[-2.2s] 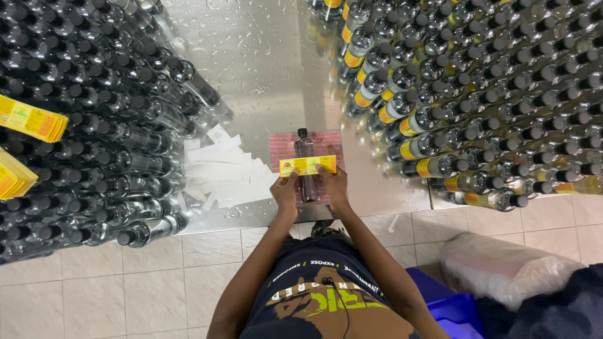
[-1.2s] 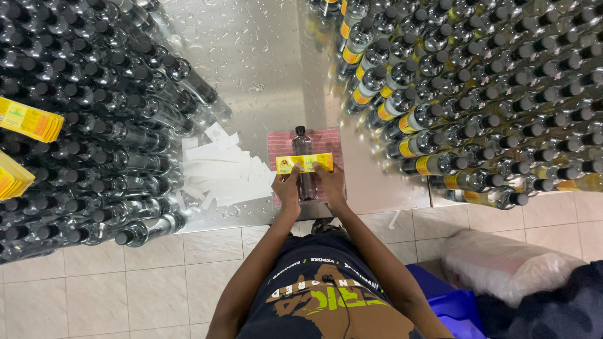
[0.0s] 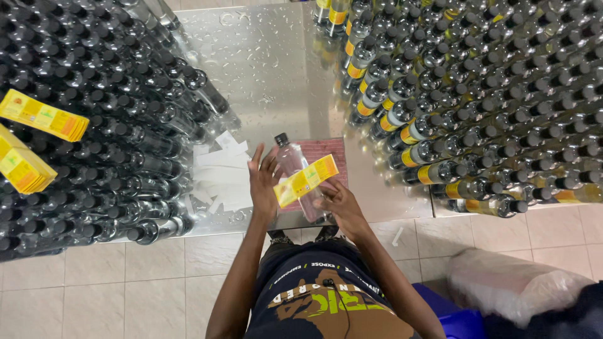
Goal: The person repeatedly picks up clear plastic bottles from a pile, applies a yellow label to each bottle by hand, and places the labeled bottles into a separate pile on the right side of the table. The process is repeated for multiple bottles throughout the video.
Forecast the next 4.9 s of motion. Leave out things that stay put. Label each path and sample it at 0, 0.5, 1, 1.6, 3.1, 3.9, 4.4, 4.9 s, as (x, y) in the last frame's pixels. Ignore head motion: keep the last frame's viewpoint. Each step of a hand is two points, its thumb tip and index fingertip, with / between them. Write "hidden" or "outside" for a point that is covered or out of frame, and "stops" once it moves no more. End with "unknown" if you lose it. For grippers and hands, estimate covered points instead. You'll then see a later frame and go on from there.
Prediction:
clear plastic bottle with black cap: (299, 179) (310, 198) (305, 174) (304, 160) (298, 163) (336, 160) (374, 125) (373, 121)
yellow label: (305, 181) (319, 205) (310, 203) (317, 165) (304, 165) (335, 168) (367, 135) (367, 127)
left hand: (249, 162)/(261, 145) (303, 154)/(313, 155) (309, 141)/(310, 143) (306, 128)/(300, 133) (297, 138)/(300, 138) (319, 147)/(332, 149) (282, 178)/(291, 173) (127, 189)/(136, 178)
right hand: (314, 207)/(323, 176) (326, 185)/(355, 139) (296, 170)/(317, 132) (300, 173)/(334, 134) (298, 204)/(313, 175) (321, 186)/(335, 164) (352, 143)/(380, 134) (314, 143)/(348, 134)

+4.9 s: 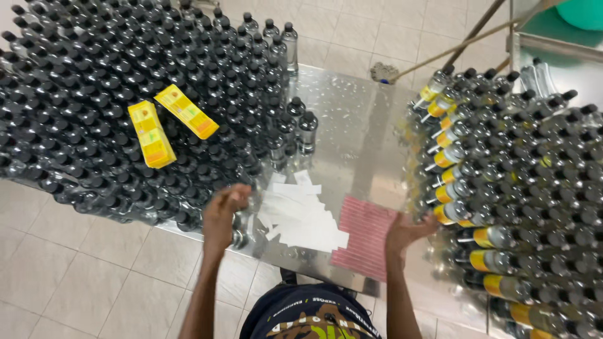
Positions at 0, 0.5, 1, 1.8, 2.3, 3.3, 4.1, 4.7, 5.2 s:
clear plastic bottle with black cap: (307, 133) (309, 132) (363, 200) (389, 247) stops
yellow label: hidden (188, 108) (199, 118) (383, 219) (396, 229) (385, 233) (386, 228) (407, 249) (407, 252)
left hand: (235, 194)/(242, 188) (208, 139)/(209, 129) (185, 130)/(183, 119) (364, 214)/(360, 202) (385, 227)/(382, 215) (379, 230)/(379, 226) (348, 220)/(347, 216) (416, 261)/(417, 238) (418, 261)/(421, 245)
right hand: (389, 211)/(423, 215) (302, 143)/(314, 132) (353, 210)/(366, 217) (382, 232)/(398, 215) (392, 235)/(399, 220) (385, 241)/(386, 228) (416, 256)/(424, 232) (415, 251)/(422, 235) (415, 250)/(424, 243)

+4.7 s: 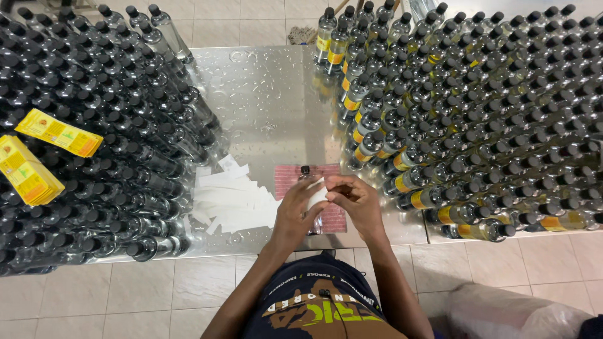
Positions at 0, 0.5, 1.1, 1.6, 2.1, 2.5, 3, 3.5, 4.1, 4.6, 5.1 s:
yellow label: (318, 196) (319, 199) (319, 197) (325, 194) (319, 207) (330, 190) (325, 197) (312, 196) (316, 188) (325, 186) (321, 200)
left hand: (328, 204)/(323, 183) (328, 204)/(328, 188) (323, 198)/(324, 185) (324, 202)/(327, 186) (316, 192)/(314, 178) (315, 190)/(317, 186) (311, 189)/(315, 188) (307, 193)/(311, 194) (323, 201)/(319, 190) (327, 211)/(324, 185) (304, 208)/(306, 194)
right hand: (327, 195)/(331, 179) (330, 195)/(336, 185) (327, 196)/(331, 188) (331, 194)/(333, 187) (339, 185)/(339, 180) (326, 192)/(327, 179) (318, 195)/(316, 186) (312, 204)/(312, 194) (323, 198)/(323, 185) (335, 191)/(333, 178) (335, 198)/(337, 191)

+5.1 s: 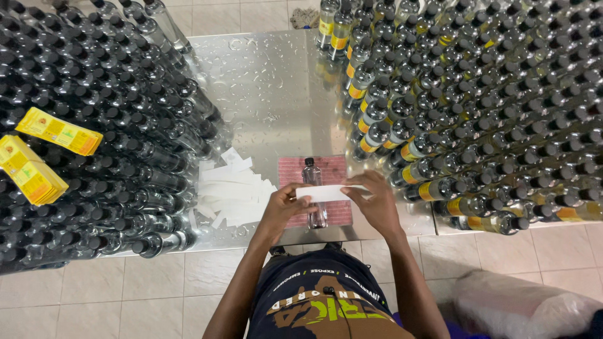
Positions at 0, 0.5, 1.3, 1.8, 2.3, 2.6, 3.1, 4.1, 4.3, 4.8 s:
yellow label: (325, 193) (316, 190) (329, 214) (316, 215) (317, 207) (337, 210) (337, 204) (323, 200) stops
left hand: (308, 202)/(310, 188) (311, 192)/(311, 187) (324, 198)/(324, 191) (323, 199)/(315, 178) (316, 195)/(315, 185) (320, 199)/(323, 192) (323, 202)/(325, 196) (322, 204)/(324, 201) (322, 202)/(324, 198) (324, 201)/(325, 196)
right hand: (340, 191)/(342, 184) (313, 201)/(319, 184) (332, 195)/(331, 190) (330, 199)/(328, 200) (340, 188)/(335, 190) (344, 188)/(343, 185) (346, 189)/(347, 184) (330, 205)/(330, 198) stops

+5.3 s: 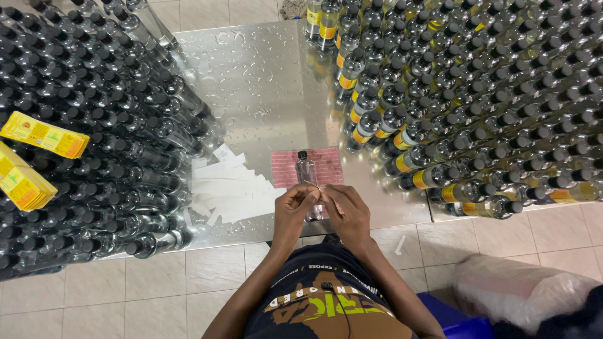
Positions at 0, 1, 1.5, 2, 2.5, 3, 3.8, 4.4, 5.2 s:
yellow label: (318, 190) (321, 192) (321, 190) (314, 180) (311, 195) (302, 190) (309, 209) (310, 180) (294, 184)
white label backing paper: hidden hidden hidden (328, 181) (314, 202) (309, 191) (303, 204) (263, 179) hidden
left hand: (317, 192)/(320, 188) (319, 193)/(320, 191) (320, 196)/(322, 193) (300, 188)/(302, 185) (298, 189)/(301, 182) (284, 197)/(286, 184) (300, 193)/(305, 186) (238, 172)/(243, 171) (280, 181)/(290, 182)
right hand: (325, 194)/(322, 189) (328, 192)/(324, 189) (329, 192)/(331, 189) (339, 193)/(335, 194) (343, 188)/(341, 177) (325, 182)/(320, 178) (308, 196)/(306, 190) (339, 180)/(333, 177) (306, 203)/(298, 201)

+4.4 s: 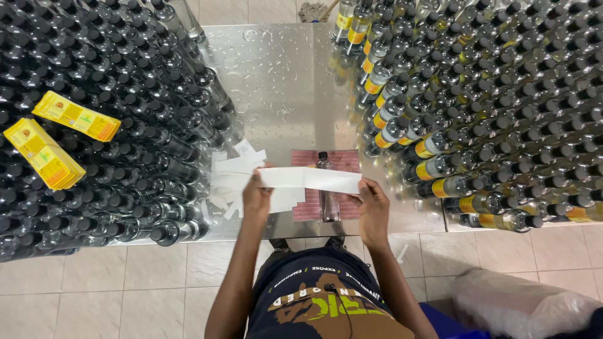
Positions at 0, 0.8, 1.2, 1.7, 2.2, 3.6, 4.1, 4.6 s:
yellow label: (333, 181) (316, 183) (324, 187) (329, 197) (328, 188) stops
left hand: (257, 168)/(262, 168) (301, 180)/(310, 181) (315, 185)/(314, 186) (321, 196)/(316, 200) (321, 189)/(313, 193) (320, 187)/(315, 191) (325, 185)/(316, 189) (312, 185)/(312, 189)
right hand: (362, 182)/(356, 179) (329, 203)/(321, 200) (362, 197)/(359, 193) (339, 202)/(341, 203) (337, 187)/(340, 189) (336, 187)/(338, 187) (333, 189)/(338, 189) (325, 205)/(351, 187)

